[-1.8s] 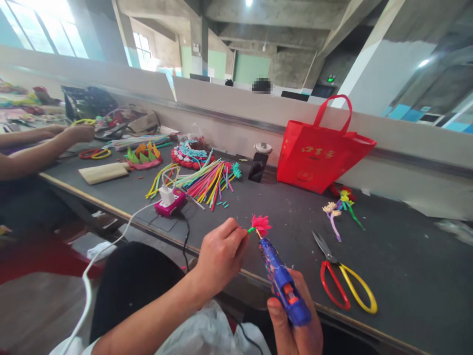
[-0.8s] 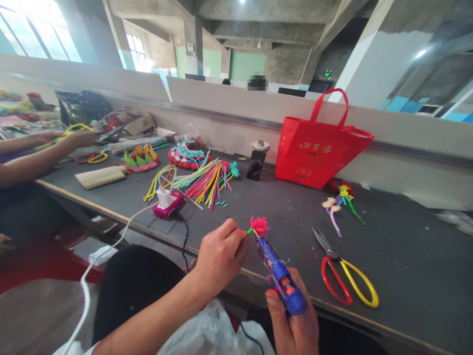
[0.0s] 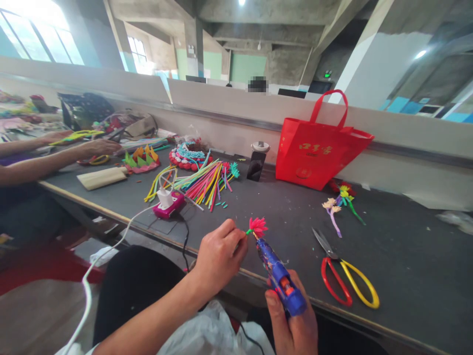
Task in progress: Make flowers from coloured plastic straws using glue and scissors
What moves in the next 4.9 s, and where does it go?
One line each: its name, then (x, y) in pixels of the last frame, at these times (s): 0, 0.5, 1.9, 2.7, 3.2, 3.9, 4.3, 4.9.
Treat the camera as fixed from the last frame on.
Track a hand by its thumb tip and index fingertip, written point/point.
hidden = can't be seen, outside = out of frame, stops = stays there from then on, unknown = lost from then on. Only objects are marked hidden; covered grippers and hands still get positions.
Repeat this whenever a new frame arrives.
blue hot glue gun: (281, 277) (287, 274) (278, 241) stops
red straw flower with green stem: (254, 229) (247, 224) (270, 259) (261, 247) (262, 249) (261, 254) (260, 255) (258, 246)
left hand: (244, 236)/(246, 245) (240, 231)/(241, 241) (269, 269)/(267, 272) (248, 256)/(250, 266) (248, 259)/(252, 270) (251, 259)/(256, 266) (250, 258)/(258, 266) (253, 248)/(252, 254)
right hand: (271, 294)/(268, 282) (276, 286)/(282, 269) (268, 259)/(263, 263) (278, 257)/(275, 254) (271, 253)/(270, 252) (272, 253)/(267, 253) (273, 253)/(268, 254) (285, 260)/(286, 247)

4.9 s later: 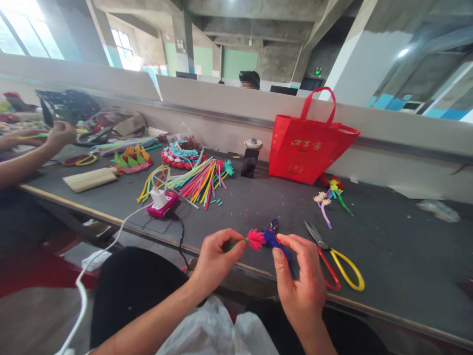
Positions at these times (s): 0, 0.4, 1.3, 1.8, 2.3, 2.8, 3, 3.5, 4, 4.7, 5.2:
red straw flower with green stem: (252, 240) (252, 236) (256, 244) (239, 220) (242, 192) (249, 184) (243, 180) (251, 187) (258, 185) (275, 174) (274, 172)
left hand: (247, 242)/(247, 248) (248, 239)/(247, 245) (248, 249)/(252, 254) (240, 222)/(239, 227) (245, 191)/(245, 193) (251, 181)/(249, 186) (247, 178)/(246, 182) (256, 183)/(253, 187) (255, 184)/(251, 193) (228, 171)/(224, 167) (245, 172)/(245, 177)
right hand: (277, 251)/(278, 239) (265, 253)/(267, 244) (266, 253)/(264, 251) (281, 242)/(281, 234) (262, 196)/(260, 196) (265, 193)/(261, 193) (261, 195)/(258, 195) (252, 203)/(253, 210) (264, 196)/(262, 202) (274, 190)/(270, 195) (274, 191)/(270, 194)

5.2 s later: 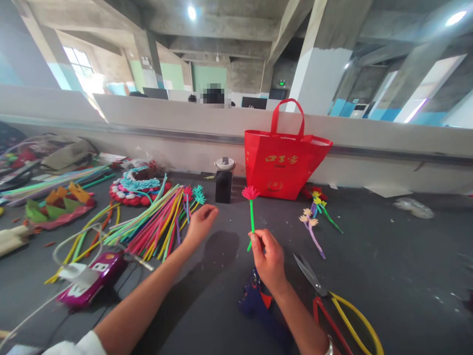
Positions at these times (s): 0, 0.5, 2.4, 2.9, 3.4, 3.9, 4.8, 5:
red straw flower with green stem: (251, 209) (232, 219) (252, 227) (255, 227) (256, 230) (255, 230) (249, 240) (247, 236)
bunch of teal and red straw flowers: (193, 197) (193, 197) (191, 193) (229, 249) (226, 253) stops
pale green plastic straw: hidden hidden hidden (143, 293) (177, 279) (179, 230) (142, 253) (142, 253)
left hand: (217, 209)/(218, 213) (241, 231)/(245, 235) (195, 206)/(191, 199) (220, 258)/(214, 263) (172, 283)/(178, 282) (140, 254)/(136, 259) (223, 243)/(219, 248) (220, 235)/(216, 240)
right hand: (254, 237)/(250, 241) (239, 247)/(235, 251) (246, 236)/(246, 249) (252, 235)/(250, 246) (251, 236)/(251, 247) (251, 236)/(250, 247) (253, 238)/(250, 253) (251, 240)/(250, 255)

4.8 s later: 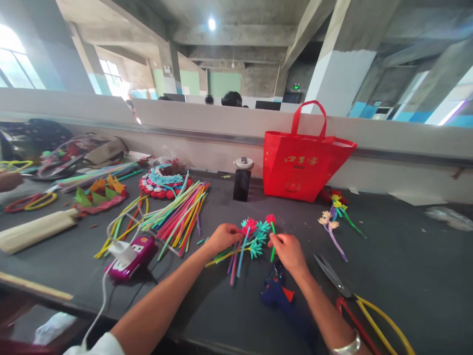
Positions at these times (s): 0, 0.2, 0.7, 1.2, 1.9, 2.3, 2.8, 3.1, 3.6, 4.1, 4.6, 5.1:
blue hot glue gun: (280, 298) (280, 298) (280, 298) (303, 278) (305, 280) stops
teal straw flower with purple stem: hidden (237, 221) (230, 213) (230, 206) (254, 214) (249, 222) (250, 223) (251, 225) (255, 257) outside outside outside
left hand: (243, 235)/(239, 240) (241, 227)/(236, 232) (234, 216)/(230, 223) (230, 216)/(231, 217) (252, 219)/(251, 226) (248, 224)/(247, 232) (249, 227)/(248, 237) (250, 231)/(250, 239) (260, 273)/(252, 290) outside unknown
right hand: (273, 233)/(269, 247) (271, 234)/(269, 249) (278, 280)/(286, 274) (298, 287)/(306, 280) (264, 217)/(261, 216) (256, 228)/(253, 226) (255, 229)/(253, 230) (256, 230)/(255, 235) (267, 268)/(265, 276) outside outside outside

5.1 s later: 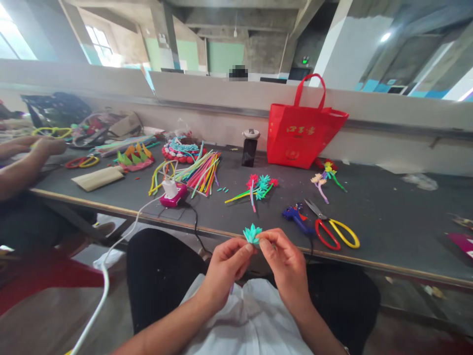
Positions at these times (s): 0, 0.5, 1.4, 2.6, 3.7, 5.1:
teal straw flower with purple stem: (251, 237) (255, 239) (250, 237) (252, 239) (247, 164) (241, 169)
left hand: (255, 244)/(256, 256) (259, 246)/(259, 258) (252, 247)/(251, 256) (254, 248)/(252, 255) (246, 161)/(244, 174) (241, 170)/(239, 178)
right hand: (263, 241)/(257, 244) (269, 240)/(264, 240) (260, 252)/(256, 246) (265, 244)/(262, 254) unknown

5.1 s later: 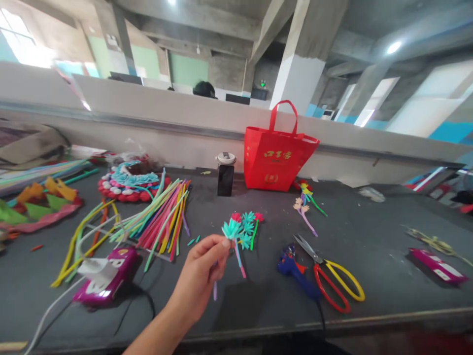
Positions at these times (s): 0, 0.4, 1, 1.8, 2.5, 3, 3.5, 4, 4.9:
teal straw flower with purple stem: (231, 235) (237, 238) (235, 239) (236, 240) (233, 239) (236, 242) (230, 240) (234, 242) (237, 243)
left hand: (231, 240)/(229, 251) (234, 241)/(233, 255) (233, 245)/(235, 254) (235, 246)/(236, 252) (233, 246)/(236, 252) (235, 248)/(235, 255) (233, 246)/(236, 256) (232, 250)/(230, 267) (236, 249)/(228, 268)

